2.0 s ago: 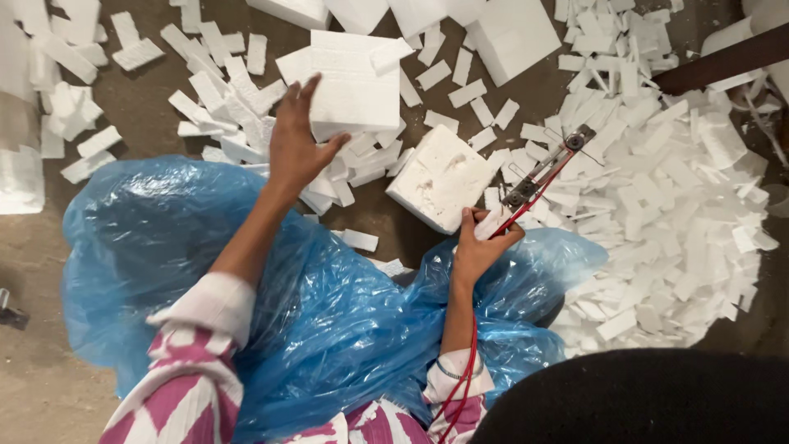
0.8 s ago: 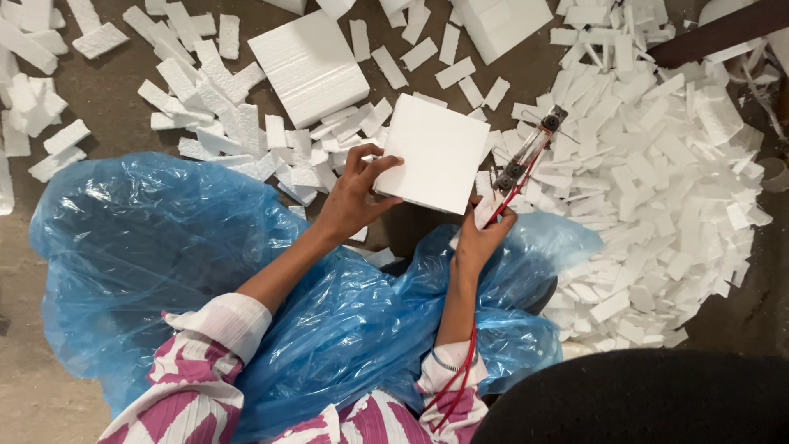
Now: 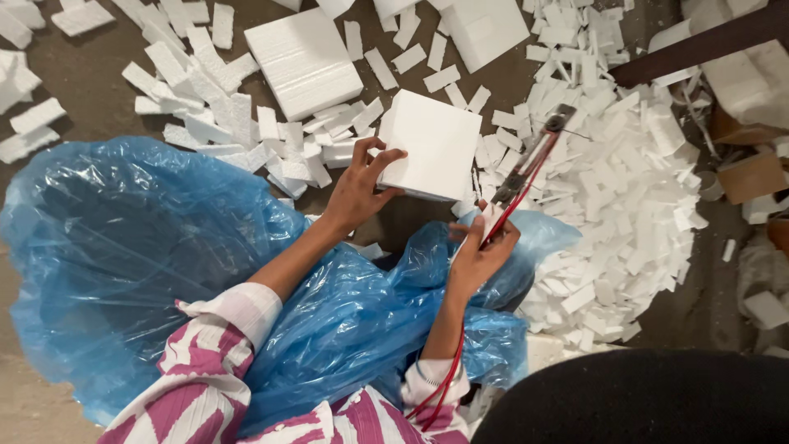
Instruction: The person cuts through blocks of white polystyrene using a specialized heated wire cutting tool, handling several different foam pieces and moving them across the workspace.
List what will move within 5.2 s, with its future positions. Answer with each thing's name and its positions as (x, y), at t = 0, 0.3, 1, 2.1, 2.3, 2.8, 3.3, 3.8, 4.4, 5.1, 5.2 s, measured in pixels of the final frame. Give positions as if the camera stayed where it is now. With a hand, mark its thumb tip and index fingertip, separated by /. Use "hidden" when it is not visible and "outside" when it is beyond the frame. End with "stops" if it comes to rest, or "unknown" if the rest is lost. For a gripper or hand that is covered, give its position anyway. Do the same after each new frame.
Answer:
hot wire cutter with red cable: (525, 170) (480, 175) (460, 177) (420, 163) (428, 158) (536, 178) (521, 164) (483, 172) (455, 175) (435, 169) (430, 168)
white square foam block: (429, 146) (427, 147) (422, 146) (427, 145) (428, 146) (431, 159) (426, 154) (418, 154) stops
left hand: (400, 194)/(401, 153) (400, 194)/(402, 155) (401, 196)/(397, 151) (402, 194)/(395, 149) (399, 192)/(394, 149) (383, 170)/(378, 134) (403, 199)/(382, 144) (397, 206)/(387, 133) stops
right hand: (478, 217)/(494, 216) (454, 232)/(468, 224) (436, 226)/(448, 222) (399, 219)/(411, 211) (405, 222)/(419, 214) (486, 210)/(496, 217) (482, 203)/(493, 201) (468, 230)/(482, 222) (446, 229)/(460, 222) (424, 227)/(436, 223) (419, 226)/(431, 222)

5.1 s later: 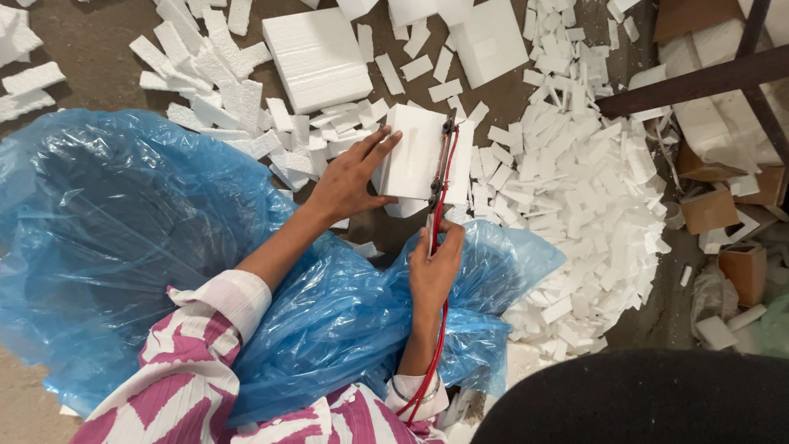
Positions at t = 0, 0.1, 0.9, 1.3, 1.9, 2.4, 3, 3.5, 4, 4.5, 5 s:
hot wire cutter with red cable: (441, 173) (437, 171) (429, 172) (519, 183) (505, 189) (500, 173) (501, 176) (497, 177) (499, 172) (481, 181) (460, 174)
white ridged square foam block: (317, 59) (317, 59) (317, 59) (317, 59) (317, 59) (330, 56) (418, 151) stops
pitted off-white foam block: (407, 207) (407, 207) (407, 207) (407, 207) (407, 207) (425, 170) hidden hidden hidden hidden hidden
left hand: (394, 205)/(397, 131) (394, 205)/(397, 131) (393, 203)/(396, 132) (395, 184)/(380, 134) outside (324, 83)/(284, 10) (388, 144)/(370, 123) (397, 195)/(396, 131) (395, 196)/(399, 136) (391, 191)/(398, 138) (389, 191)/(395, 138)
right hand: (424, 228)/(436, 226) (419, 227)/(431, 224) (409, 228)/(422, 224) (477, 207)/(492, 214) (463, 204)/(466, 207) (435, 200)/(471, 192) (438, 195)/(466, 186) (447, 197)/(466, 190) (449, 192)/(468, 186) (451, 231)/(463, 231) (432, 229)/(443, 223)

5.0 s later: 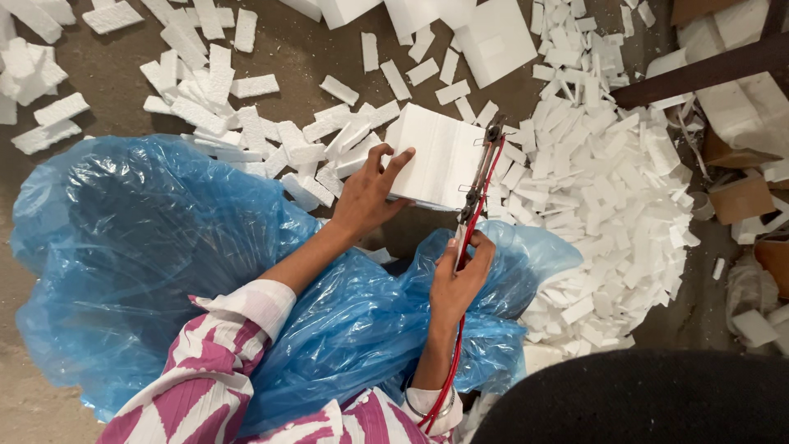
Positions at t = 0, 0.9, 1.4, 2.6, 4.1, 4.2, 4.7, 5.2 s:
hot wire cutter with red cable: (480, 181) (449, 177) (423, 169) (533, 186) (464, 174) (461, 173) (434, 165) (412, 163)
white ridged square foam block: (434, 157) (437, 157) (437, 157) (406, 185) (428, 149) stops
left hand: (408, 202)/(411, 149) (406, 200)/(409, 149) (405, 203)/(405, 151) (385, 164)/(365, 130) (400, 197)/(402, 143) (400, 197)/(403, 142) (398, 195)/(398, 138) (398, 196)/(397, 138)
right hand: (454, 239)/(465, 233) (424, 231)/(436, 226) (402, 228)/(414, 221) (481, 214)/(499, 220) (450, 224)/(462, 218) (447, 223)/(459, 217) (416, 222)/(429, 216) (401, 222)/(414, 213)

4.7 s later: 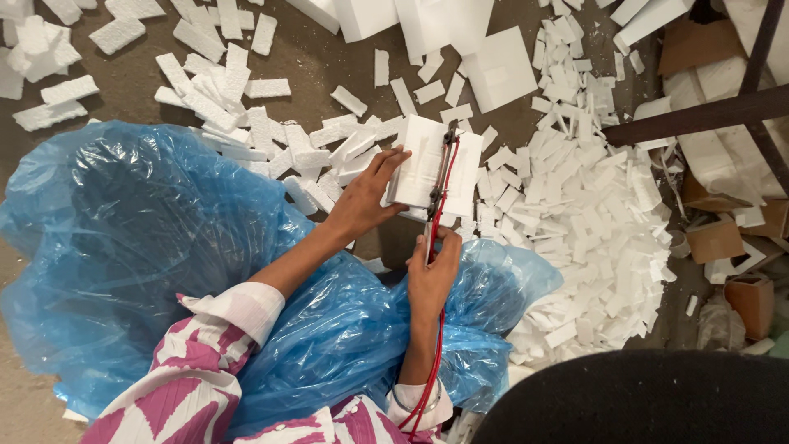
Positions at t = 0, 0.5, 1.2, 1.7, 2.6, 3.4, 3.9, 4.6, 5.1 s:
hot wire cutter with red cable: (441, 183) (422, 179) (529, 216) (515, 204) (492, 209) (486, 203) (503, 207) (463, 191) (448, 192)
white ridged square foam block: (436, 166) (438, 167) (239, 103) hidden hidden hidden hidden hidden hidden
white square foam block: (366, 16) (366, 16) (366, 16) (366, 16) (422, 146) (440, 172) (433, 170) (424, 162) (417, 156)
left hand: (404, 209)/(410, 154) (404, 210)/(408, 154) (235, 111)/(235, 72) outside (373, 155)/(358, 138) (394, 212)/(403, 161) (397, 211)/(403, 162) stops
right hand: (421, 236)/(433, 231) (407, 235)/(420, 227) (487, 245)/(494, 249) (475, 233)/(477, 237) (444, 225)/(458, 221) (448, 224)/(460, 214) (456, 225)/(465, 222) (432, 247)/(447, 240) (421, 238)/(432, 239)

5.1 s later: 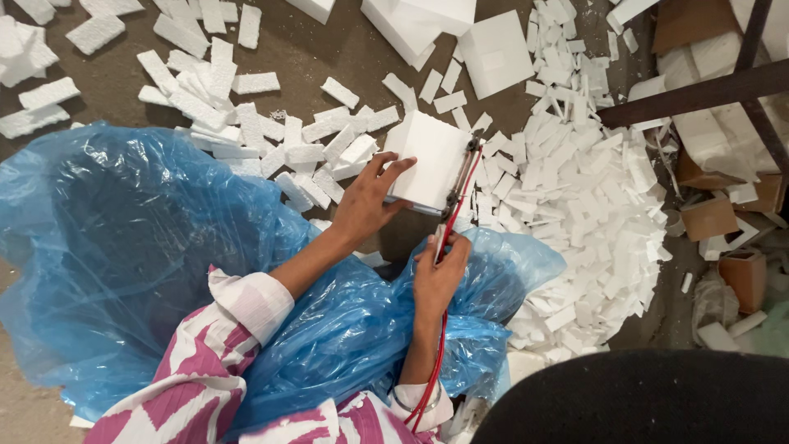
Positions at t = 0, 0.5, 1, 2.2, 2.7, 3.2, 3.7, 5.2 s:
hot wire cutter with red cable: (457, 191) (431, 180) (433, 179) (535, 200) (530, 189) (532, 200) (520, 189) (454, 188)
white square foam block: (429, 160) (433, 163) (436, 165) (445, 183) (442, 191) (471, 187) (461, 183) (438, 172)
small white foam strip: hidden hidden hidden (370, 168) (383, 56) stops
left hand: (408, 206)/(411, 159) (404, 207)/(406, 154) (405, 209)/(407, 157) (399, 156)/(412, 151) (446, 185)/(462, 181) (412, 190)/(390, 139) (407, 231)/(417, 170) (408, 211)/(408, 159)
right hand: (433, 237)/(443, 237) (407, 231)/(417, 228) (410, 236)/(422, 228) (476, 215)/(493, 219) (459, 214)/(490, 215) (472, 218)/(490, 219) (463, 211)/(486, 209) (431, 239)/(441, 239)

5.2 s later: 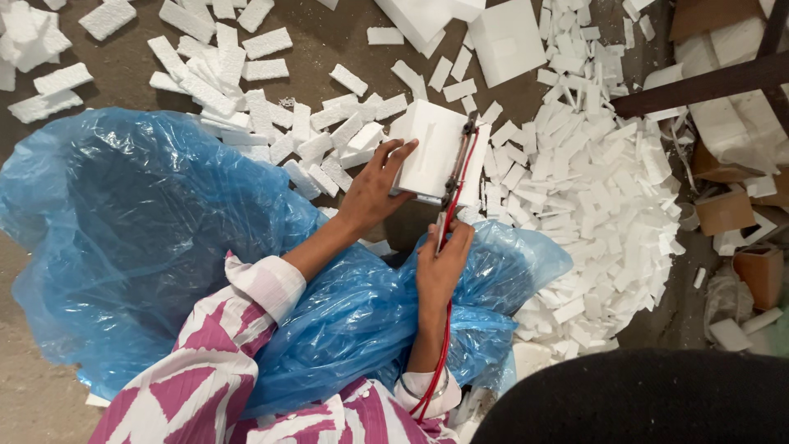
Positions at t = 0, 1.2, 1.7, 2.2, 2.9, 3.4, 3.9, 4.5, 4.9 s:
hot wire cutter with red cable: (459, 173) (547, 181) (559, 188) (549, 178) (536, 178) (531, 182) (532, 179) (531, 184) (498, 179)
white square foam block: outside outside outside outside (467, 138) (462, 162) (462, 158) (459, 152) (457, 150)
left hand: (412, 196)/(413, 141) (401, 179)/(384, 127) outside outside (405, 170)/(413, 135) (423, 202)/(428, 153) (425, 201)/(429, 152) (429, 196)/(430, 148) (429, 195)/(433, 149)
right hand: (434, 225)/(444, 225) (502, 219)/(507, 220) (505, 218)/(523, 229) (487, 204)/(513, 211) (473, 203)/(496, 213) (475, 206)/(493, 214) (475, 205)/(495, 210) (491, 229)/(503, 232) (473, 232)/(482, 228)

